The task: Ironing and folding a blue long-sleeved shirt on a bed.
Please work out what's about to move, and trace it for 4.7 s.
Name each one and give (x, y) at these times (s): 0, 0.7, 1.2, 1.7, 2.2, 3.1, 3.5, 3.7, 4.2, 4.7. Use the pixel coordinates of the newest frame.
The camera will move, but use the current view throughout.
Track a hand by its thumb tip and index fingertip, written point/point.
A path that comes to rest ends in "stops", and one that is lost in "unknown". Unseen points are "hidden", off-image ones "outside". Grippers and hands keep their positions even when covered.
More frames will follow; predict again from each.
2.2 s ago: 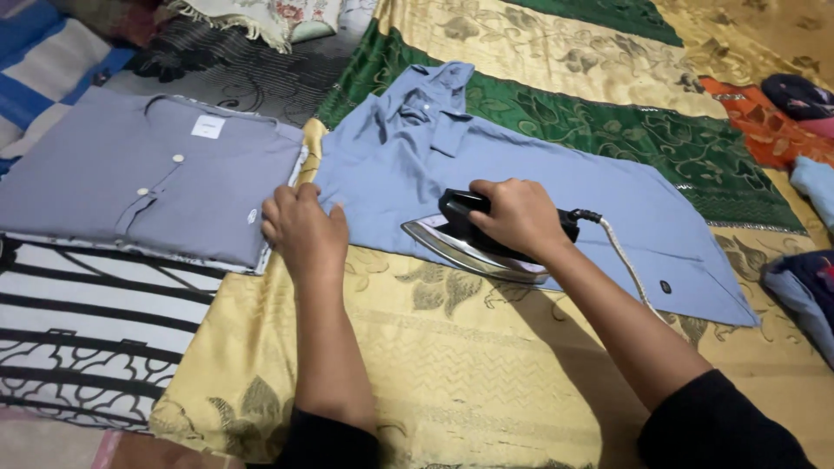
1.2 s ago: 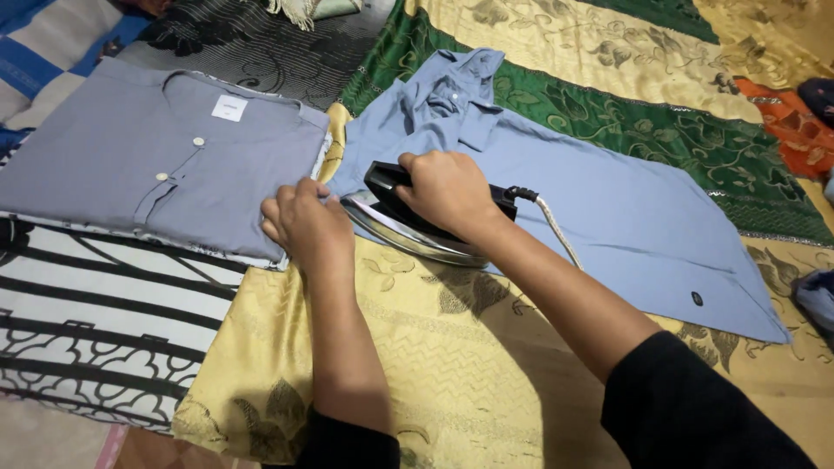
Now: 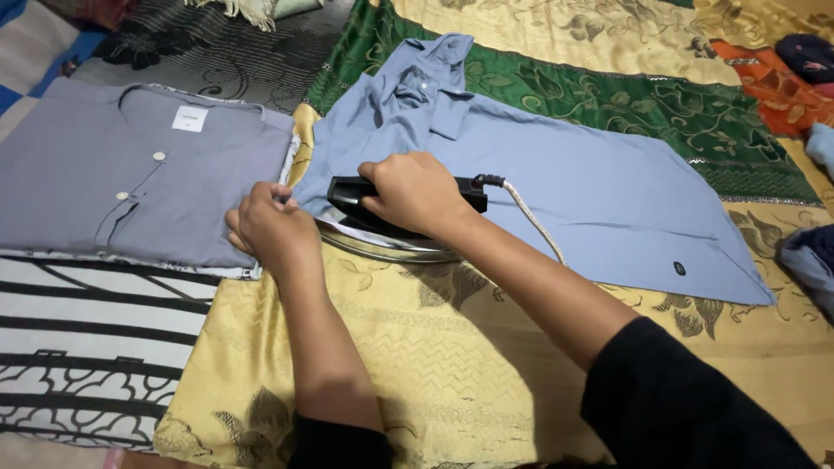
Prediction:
black clothes iron: (388, 219) (524, 244) (580, 261) (530, 235) (596, 242) (744, 291) (712, 283) (680, 273) (569, 256) (536, 256)
left hand: (292, 208)/(287, 195) (288, 209)/(290, 198) (370, 195)/(354, 179) (424, 215)/(389, 181) (426, 217)/(392, 181) (420, 218)/(387, 179) stops
right hand: (369, 200)/(375, 185) (508, 219)/(512, 202) (565, 232)/(566, 211) (513, 207)/(522, 194) (576, 215)/(585, 199) (742, 264)/(745, 239) (712, 262)/(710, 234) (672, 254)/(668, 224) (556, 240)/(554, 222) (520, 237)/(530, 223)

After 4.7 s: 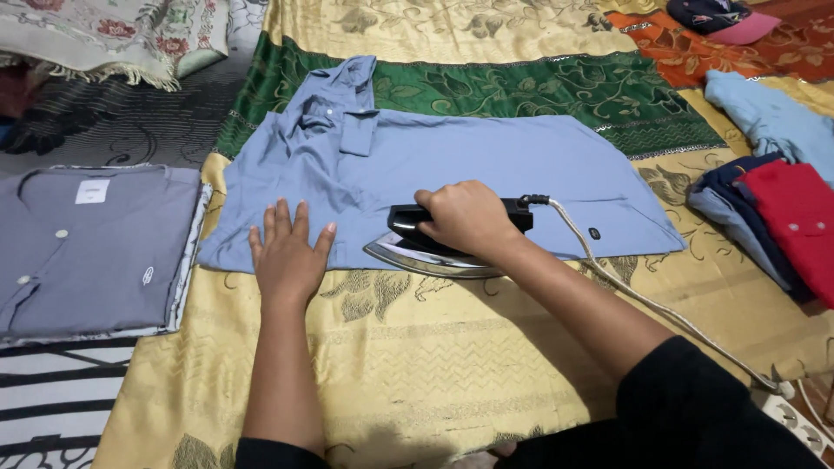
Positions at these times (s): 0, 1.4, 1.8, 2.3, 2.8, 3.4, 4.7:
black clothes iron: (443, 240) (599, 196) (581, 165) (579, 134) (618, 154) (679, 201) (636, 268)
left hand: (332, 227)/(300, 201) (384, 236)/(360, 199) (383, 239)/(362, 203) (385, 236)/(363, 199) (386, 236)/(364, 201) (383, 240)/(362, 205) (379, 241)/(360, 209)
right hand: (424, 225)/(432, 210) (602, 152)/(606, 156) (586, 118)/(584, 125) (584, 86)/(582, 95) (627, 113)/(626, 120) (685, 158)/(696, 161) (621, 232)/(641, 221)

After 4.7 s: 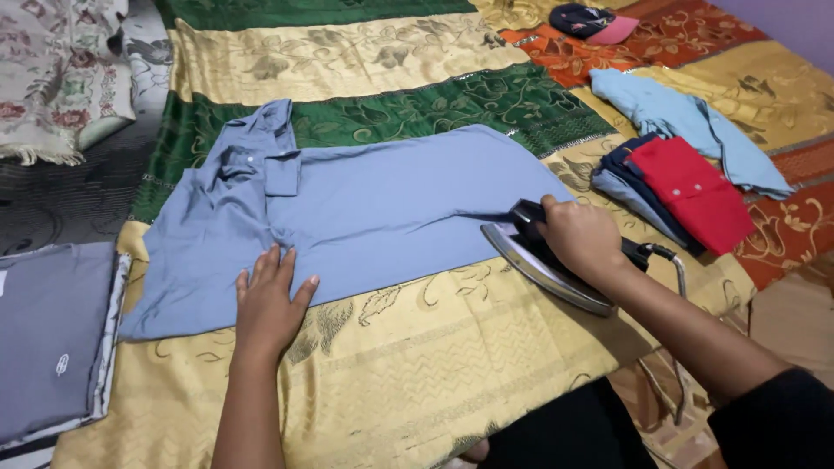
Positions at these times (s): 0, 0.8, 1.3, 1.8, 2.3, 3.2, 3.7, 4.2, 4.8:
black clothes iron: (558, 258) (510, 225) (434, 231) (376, 239) (469, 226) (636, 232) (643, 233) (640, 223) (640, 223)
blue long-sleeved shirt: (358, 219) (358, 219) (358, 219) (358, 219) (358, 219) (358, 219) (358, 219) (358, 219) (379, 221)
left hand: (314, 278)/(290, 249) (310, 279)/(287, 250) (302, 278)/(282, 250) (296, 276)/(279, 250) (298, 278)/(282, 250) (295, 278)/(279, 250) (285, 276)/(279, 260) (202, 267)/(175, 245) (206, 260)/(180, 244)
right hand: (538, 227)/(553, 215) (498, 207)/(491, 184) (417, 216)/(415, 198) (357, 225)/(356, 209) (448, 208)/(453, 193) (626, 196)/(643, 196) (624, 199)/(651, 198) (452, 168)/(461, 153) (303, 159)/(319, 163)

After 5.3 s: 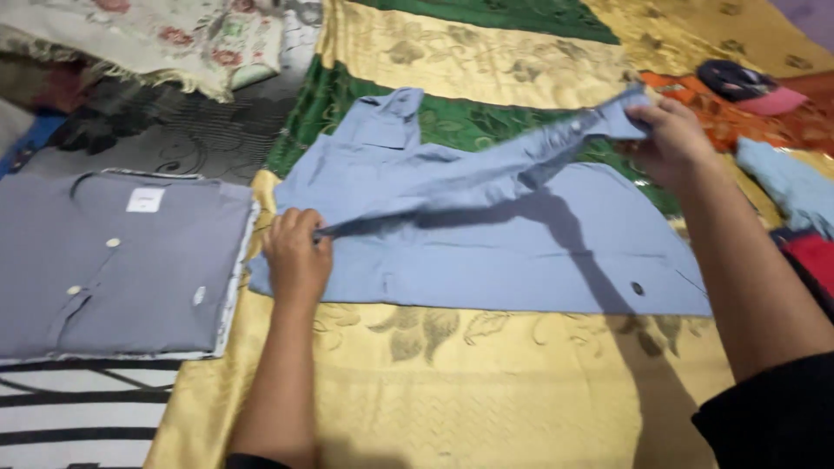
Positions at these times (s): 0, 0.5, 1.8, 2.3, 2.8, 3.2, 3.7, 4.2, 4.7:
black clothes iron: (782, 306) (782, 306) (782, 306) (782, 306) (782, 306) (782, 306) (763, 301) (746, 294) (622, 274)
blue long-sleeved shirt: (476, 232) (476, 220) (492, 226) (476, 224) stops
left hand: (325, 239)/(320, 226) (326, 260)/(342, 244) (355, 268)/(343, 266) (363, 264)/(349, 231) (336, 251)/(321, 228) (400, 273)/(384, 236) (393, 272)/(378, 237) stops
right hand: (635, 105)/(642, 109) (643, 264)/(648, 245) (618, 264)/(618, 249) (585, 290)/(585, 246) (590, 297)/(589, 250) (596, 283)/(611, 244) (767, 261)/(795, 248) (754, 264)/(777, 282) (637, 240)/(647, 238)

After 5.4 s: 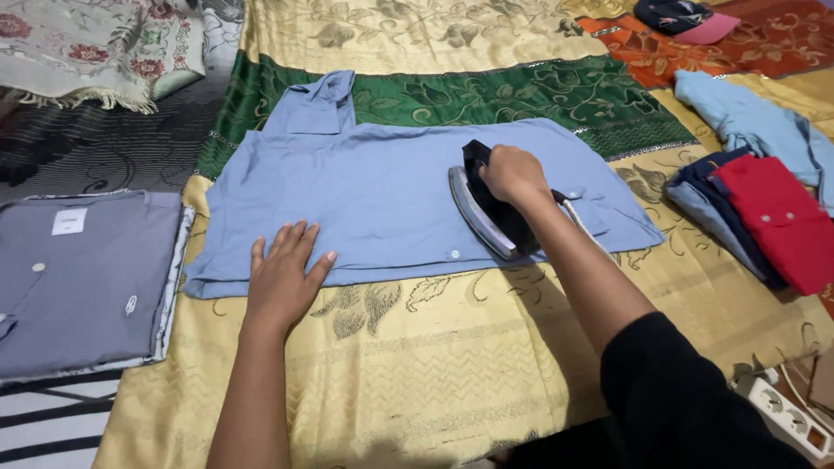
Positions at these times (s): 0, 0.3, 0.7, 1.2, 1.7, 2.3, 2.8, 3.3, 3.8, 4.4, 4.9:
black clothes iron: (498, 203) (497, 207) (516, 233) (530, 257) (491, 222) (491, 228) (484, 231) (438, 213) (439, 214) (536, 240) (516, 242)
left hand: (331, 255)/(313, 226) (329, 254)/(312, 226) (330, 253)/(313, 226) (330, 254)/(313, 227) (329, 254)/(312, 226) (328, 253)/(309, 226) (324, 256)/(301, 226) (324, 255)/(291, 226) (320, 254)/(291, 225) (317, 255)/(289, 226) (301, 254)/(286, 225)
right hand: (483, 170)/(498, 167) (483, 172)/(499, 166) (503, 196)/(519, 190) (519, 224)/(536, 219) (476, 189)/(492, 185) (479, 197)/(494, 191) (473, 209)/(478, 189) (428, 194)/(429, 171) (431, 192)/(437, 176) (522, 211)/(532, 195) (513, 223)/(507, 198)

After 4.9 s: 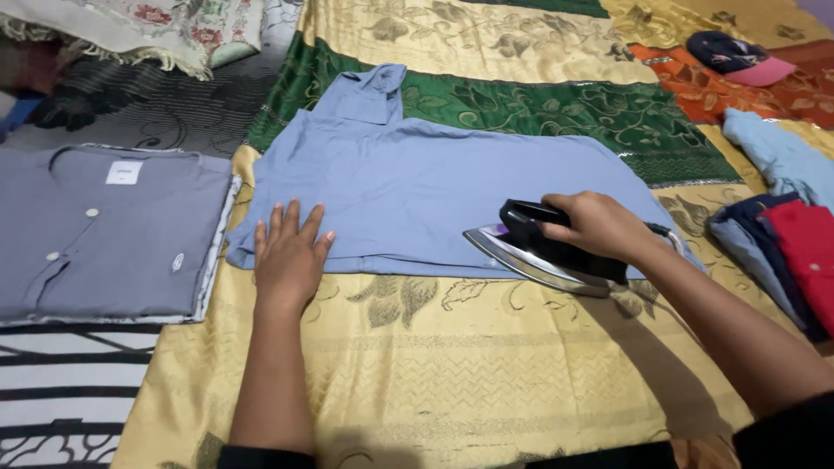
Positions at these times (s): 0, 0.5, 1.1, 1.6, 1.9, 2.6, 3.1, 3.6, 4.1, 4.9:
black clothes iron: (547, 249) (479, 226) (419, 221) (379, 228) (411, 226) (412, 214) (509, 214) (563, 257) (630, 293) (587, 256)
left hand: (331, 234)/(319, 205) (321, 230)/(296, 201) (306, 231)/(281, 230) (286, 224)/(274, 231) (287, 227)/(276, 232) (286, 230)/(274, 235) (287, 230)/(275, 235) (285, 230)/(274, 237) (310, 221)/(290, 209) (389, 252)/(382, 222)
right hand: (546, 230)/(542, 205) (475, 207)/(469, 184) (412, 205)/(405, 182) (369, 212)/(369, 195) (397, 209)/(397, 190) (398, 198)/(399, 178) (498, 180)/(512, 174) (554, 217)/(575, 217) (626, 250)/(651, 252) (581, 217)/(601, 221)

